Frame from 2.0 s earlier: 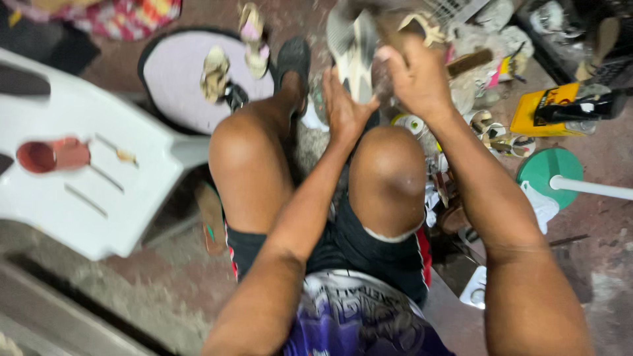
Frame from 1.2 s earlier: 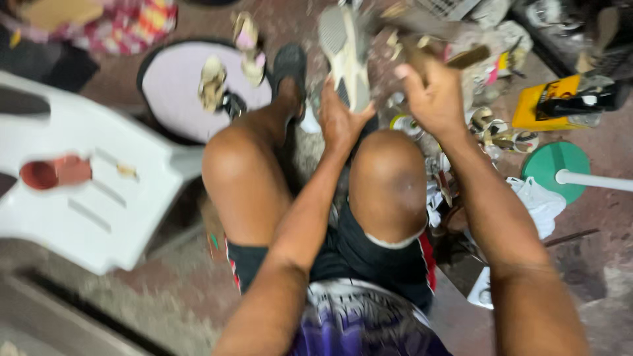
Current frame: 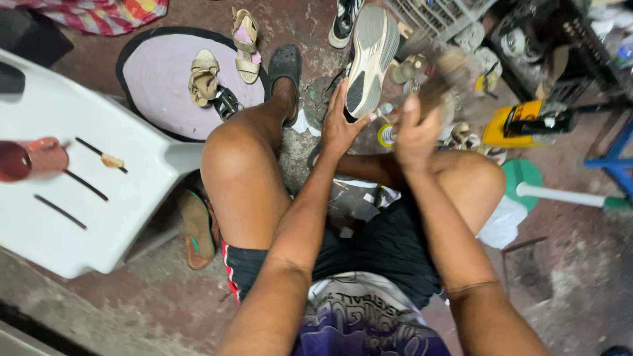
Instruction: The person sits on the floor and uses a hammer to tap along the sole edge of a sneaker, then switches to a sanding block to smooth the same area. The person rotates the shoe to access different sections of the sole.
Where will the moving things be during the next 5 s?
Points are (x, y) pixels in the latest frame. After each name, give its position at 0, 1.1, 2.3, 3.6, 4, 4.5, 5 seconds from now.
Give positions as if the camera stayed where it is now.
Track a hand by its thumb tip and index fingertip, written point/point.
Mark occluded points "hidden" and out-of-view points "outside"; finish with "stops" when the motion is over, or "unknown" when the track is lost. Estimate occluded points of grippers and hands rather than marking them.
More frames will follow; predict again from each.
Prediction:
black sneaker with cream sole: (370, 61) (378, 65) (382, 60) (368, 75) (363, 68) (358, 28) hidden
cobbler's hammer with wooden handle: (437, 81) (406, 103) (391, 154) (414, 116) (534, 201) (484, 236) (496, 234)
left hand: (372, 113)/(344, 71) (371, 106)/(348, 62) (355, 78)/(346, 64) (340, 80)/(341, 66) (343, 92)/(323, 84) (348, 18)/(337, 26) unknown
right hand: (413, 93)/(416, 89) (396, 126)/(400, 118) (367, 158)/(370, 167) (407, 95)/(409, 103) (475, 203)/(472, 210) (435, 244)/(435, 252) (459, 238)/(450, 244)

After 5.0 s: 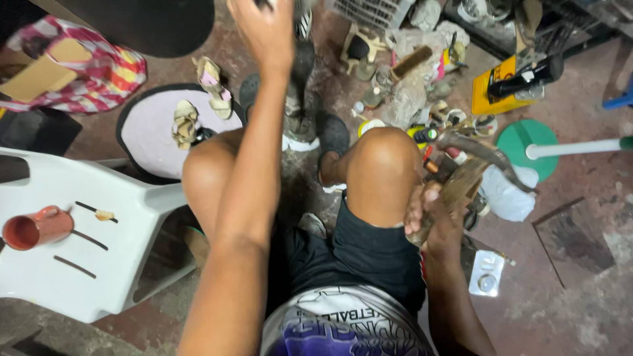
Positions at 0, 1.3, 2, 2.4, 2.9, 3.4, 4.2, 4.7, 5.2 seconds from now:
black sneaker with cream sole: hidden (308, 103) (299, 95) (293, 97) (307, 116) (314, 123) (314, 127) (316, 129) (322, 133)
cobbler's hammer with wooden handle: (467, 173) (422, 120) (378, 157) (360, 127) (402, 162) (382, 167) (379, 137) (375, 150) (385, 177)
right hand: (432, 191)/(428, 200) (403, 150)/(405, 141) (364, 175)/(365, 171) (347, 149)/(363, 124) (381, 169)/(380, 166) (369, 171)/(375, 145) (365, 147)/(380, 121) (356, 154)/(367, 132) (370, 180)/(375, 159)

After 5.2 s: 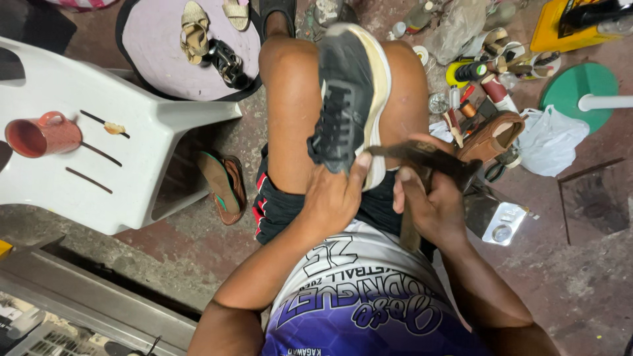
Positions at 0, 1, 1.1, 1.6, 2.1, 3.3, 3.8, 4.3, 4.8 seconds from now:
black sneaker with cream sole: (351, 104) (352, 131) (351, 132) (350, 143) (356, 166) (345, 165) stops
cobbler's hammer with wooden handle: (420, 166) (422, 136) (421, 135) (395, 97) (441, 99) (404, 105) (393, 101) (395, 100) (399, 101)
left hand: (361, 158)/(360, 147) (379, 185)/(357, 146) (380, 186)/(360, 150) (379, 191)/(360, 160) (364, 208)/(358, 176) (366, 221)/(353, 187) (340, 152)/(328, 92) (355, 139)/(347, 105) (349, 145)/(342, 106)
right hand: (402, 169)/(412, 140) (397, 145)/(419, 110) (394, 141)/(415, 106) (367, 107)/(379, 68) (402, 115)/(420, 78) (372, 124)/(395, 72) (363, 126)/(374, 71) (362, 129)/(369, 99) (371, 132)/(371, 94)

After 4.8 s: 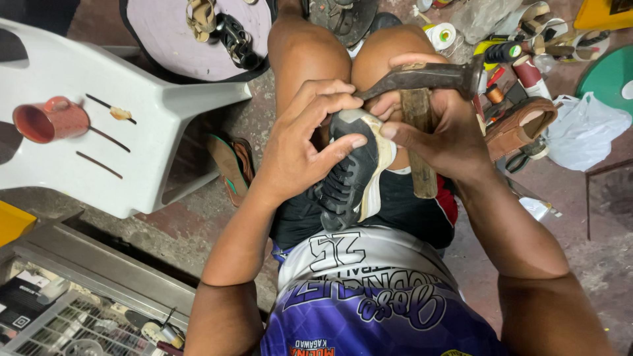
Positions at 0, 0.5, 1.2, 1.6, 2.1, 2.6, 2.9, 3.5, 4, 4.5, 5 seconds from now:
black sneaker with cream sole: (353, 168) (353, 164) (357, 164) (365, 168) (367, 174) (368, 172) (362, 177) (363, 181) (363, 169) (366, 168) (369, 166)
cobbler's hammer with wooden handle: (417, 94) (411, 96) (460, 116) (464, 184) (473, 187) (496, 169) (477, 177) (460, 132) (471, 190) (459, 171) (457, 137)
left hand: (360, 142)/(353, 100) (364, 137)/(354, 96) (367, 151)/(364, 101) (380, 144)/(389, 111) (385, 151)/(397, 119) (381, 157)/(394, 124) (380, 152)/(392, 121) (377, 150)/(384, 119) (384, 157)/(392, 117) (382, 149)/(389, 114) (383, 165)/(389, 104)
right hand: (384, 127)/(387, 85) (380, 129)/(396, 62) (425, 132)/(443, 86) (432, 181)/(439, 149) (432, 163)/(421, 154) (432, 169)/(430, 134) (448, 140)/(411, 144) (408, 151)/(398, 120) (428, 164)/(421, 156) (400, 159)/(411, 158) (404, 139)/(428, 97)

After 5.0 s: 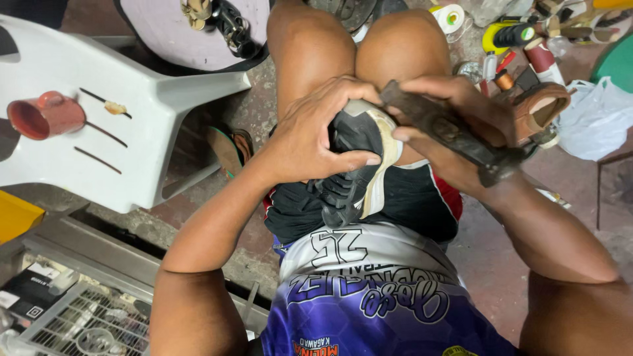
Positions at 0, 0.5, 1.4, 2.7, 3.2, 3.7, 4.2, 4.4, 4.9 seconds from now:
black sneaker with cream sole: (358, 163) (357, 163) (352, 161) (348, 139) (345, 142) (342, 128) (346, 122) (342, 122) (346, 128)
cobbler's hammer with wooden handle: (447, 131) (436, 129) (466, 195) (430, 181) (425, 175) (420, 182) (428, 182) (425, 160) (435, 174)
left hand: (372, 162)/(375, 98) (375, 160)/(368, 94) (335, 241)/(314, 224) (373, 201)/(356, 158) (368, 197)/(357, 163) (360, 194)/(351, 157) (366, 185)/(356, 163) (367, 182)/(356, 165) (374, 188)/(366, 164)
right hand: (392, 134)/(414, 90) (387, 133)/(404, 93) (423, 199)/(442, 157) (389, 174)/(385, 153) (384, 176)/(384, 146) (382, 173)/(382, 154) (400, 155)/(391, 150) (378, 148)/(383, 134) (401, 148)/(391, 139)

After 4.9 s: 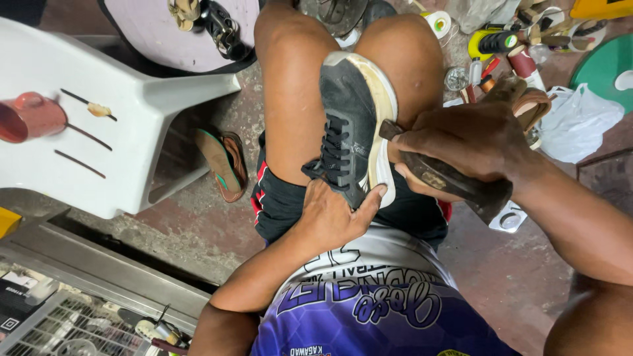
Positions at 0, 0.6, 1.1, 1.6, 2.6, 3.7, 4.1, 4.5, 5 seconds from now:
black sneaker with cream sole: (355, 129) (349, 127) (345, 123) (350, 124) (345, 109) (347, 101) (337, 111) (347, 108) (350, 103)
cobbler's hammer with wooden handle: (445, 176) (441, 166) (427, 186) (438, 175) (424, 170) (406, 183) (422, 170) (418, 201) (408, 185)
left hand: (383, 190)/(374, 165) (376, 190)/(370, 168) (376, 187)/(372, 166) (379, 186)/(371, 158) (362, 173)/(351, 145) (356, 173)/(355, 148) (348, 178)/(344, 159) (343, 174)/(341, 159) (346, 159)/(349, 162)
right hand: (411, 149)/(402, 140) (393, 170)/(400, 137) (387, 169)/(384, 154) (392, 168)/(397, 144) (383, 166)/(383, 145) (369, 173)/(370, 154) (383, 181)/(386, 151) (383, 199)/(382, 179) (370, 183)/(375, 161)

